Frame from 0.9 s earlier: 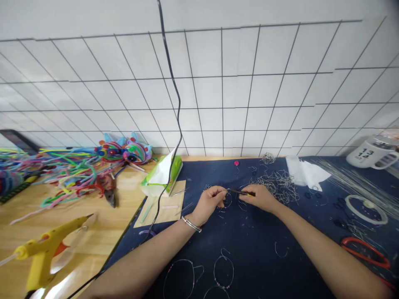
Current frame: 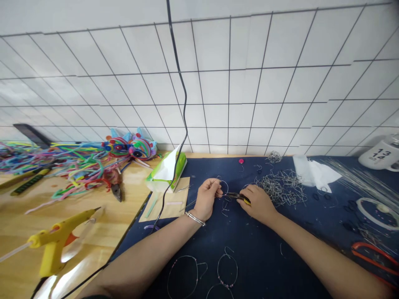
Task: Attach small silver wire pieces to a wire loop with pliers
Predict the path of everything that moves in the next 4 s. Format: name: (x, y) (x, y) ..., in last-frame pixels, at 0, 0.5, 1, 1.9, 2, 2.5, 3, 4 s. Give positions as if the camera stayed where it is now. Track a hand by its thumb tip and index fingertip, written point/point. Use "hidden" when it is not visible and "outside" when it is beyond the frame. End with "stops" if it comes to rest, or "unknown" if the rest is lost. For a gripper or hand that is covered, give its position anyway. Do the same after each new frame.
yellow-handled needle-nose pliers: (240, 197) (243, 195) (246, 192) (246, 191) (249, 188) (246, 192) (247, 191) (251, 187)
small silver wire loop: (223, 189) (224, 190) (227, 194) (236, 207) (234, 204) (230, 199) stops
left hand: (219, 182)/(221, 184) (221, 183)/(222, 185) (224, 186)/(225, 189) (235, 197)/(235, 201) (232, 193)/(232, 196) (229, 190)/(229, 195) stops
right hand: (241, 200)/(241, 196) (243, 198)/(242, 194) (244, 195)/(244, 191) (242, 195)/(242, 191) (245, 192)/(244, 190) (244, 196)/(245, 195) (245, 195)/(246, 193) (250, 191)/(251, 190)

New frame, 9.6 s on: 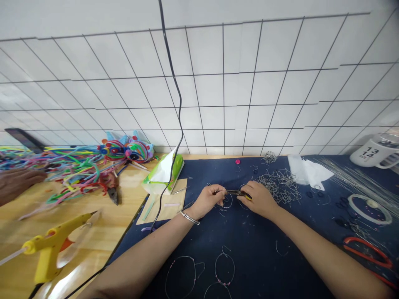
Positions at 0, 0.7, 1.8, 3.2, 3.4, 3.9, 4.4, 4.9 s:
yellow-handled needle-nose pliers: (241, 194) (241, 194) (239, 195) (240, 195) (239, 195) (239, 203) (241, 197) (240, 196)
small silver wire loop: (226, 200) (226, 201) (225, 198) (224, 199) (224, 200) (224, 208) (224, 204) (224, 201)
left hand: (226, 192)/(226, 195) (226, 193)/(226, 197) (225, 191)/(226, 194) (226, 192)/(227, 196) (225, 193)/(226, 197) (228, 202)/(227, 207) (226, 195)/(226, 199) (226, 194)/(227, 198)
right hand: (241, 197)/(242, 193) (242, 196)/(246, 194) (239, 197)/(244, 198) (243, 197)/(246, 195) (242, 199)/(245, 196) (242, 203)/(246, 201) (242, 200)/(242, 198) (244, 198)/(246, 196)

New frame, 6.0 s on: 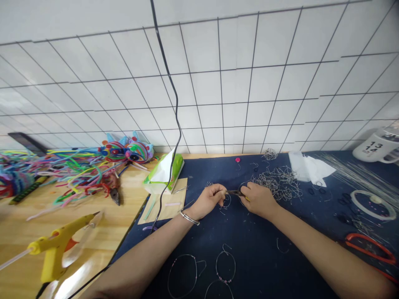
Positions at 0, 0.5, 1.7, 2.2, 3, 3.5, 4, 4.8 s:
small silver wire loop: (225, 199) (225, 196) (224, 201) (223, 202) (232, 207) (230, 203) (232, 203) (234, 205)
left hand: (226, 191)/(227, 195) (225, 189)/(225, 191) (226, 191)/(226, 196) (225, 192)/(227, 197) (233, 199)/(234, 200) (228, 192)/(230, 195) (230, 195)/(231, 196) (231, 198)/(231, 197)
right hand: (243, 196)/(245, 194) (239, 196)/(244, 197) (239, 200)/(244, 202) (238, 201)/(244, 202) (236, 194)/(237, 195) stops

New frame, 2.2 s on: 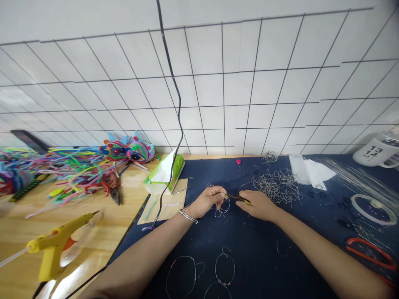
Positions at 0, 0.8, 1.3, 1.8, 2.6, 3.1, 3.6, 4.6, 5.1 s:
yellow-handled needle-nose pliers: (241, 199) (240, 193) (242, 192) (242, 191) (241, 194) (238, 195) (243, 193) (249, 186) (245, 189)
small silver wire loop: (224, 203) (232, 209) (231, 205) (232, 205) (234, 207) (233, 210) (237, 205) (241, 200) (239, 204)
left hand: (226, 193)/(227, 198) (233, 201)/(235, 202) (229, 194)/(230, 197) (230, 197)/(231, 198) (231, 200)/(232, 199) (232, 199)/(230, 202) (233, 199)/(233, 198) (235, 205)/(236, 194) (232, 199)/(234, 197)
right hand: (239, 203)/(245, 204) (236, 196)/(237, 197) (238, 196)/(239, 197) (238, 195)/(238, 197) (237, 198)/(237, 197) (237, 198)/(236, 200) (240, 195)/(240, 196) (244, 188)/(244, 191) (241, 192)/(240, 194)

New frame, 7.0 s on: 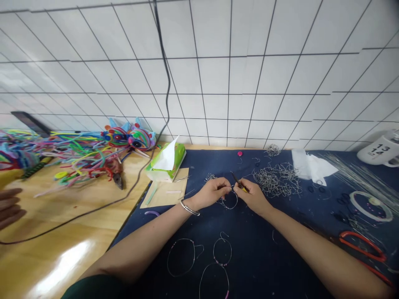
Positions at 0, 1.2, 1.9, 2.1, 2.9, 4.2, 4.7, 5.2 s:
yellow-handled needle-nose pliers: (241, 185) (238, 193) (241, 189) (243, 192) (243, 197) stops
small silver wire loop: (230, 199) (215, 187) (218, 189) (219, 191) (221, 195) stops
small silver wire hook: hidden (226, 193) (226, 183) (226, 183) (223, 188) (222, 191) stops
left hand: (231, 189)/(231, 191) (211, 179)/(211, 182) (213, 181)/(214, 184) (215, 182)/(216, 185) (218, 185)/(218, 188) stops
right hand: (237, 188)/(237, 191) (240, 197)/(244, 192) (240, 194)/(244, 196) (241, 195)/(243, 201) (240, 198)/(243, 205) stops

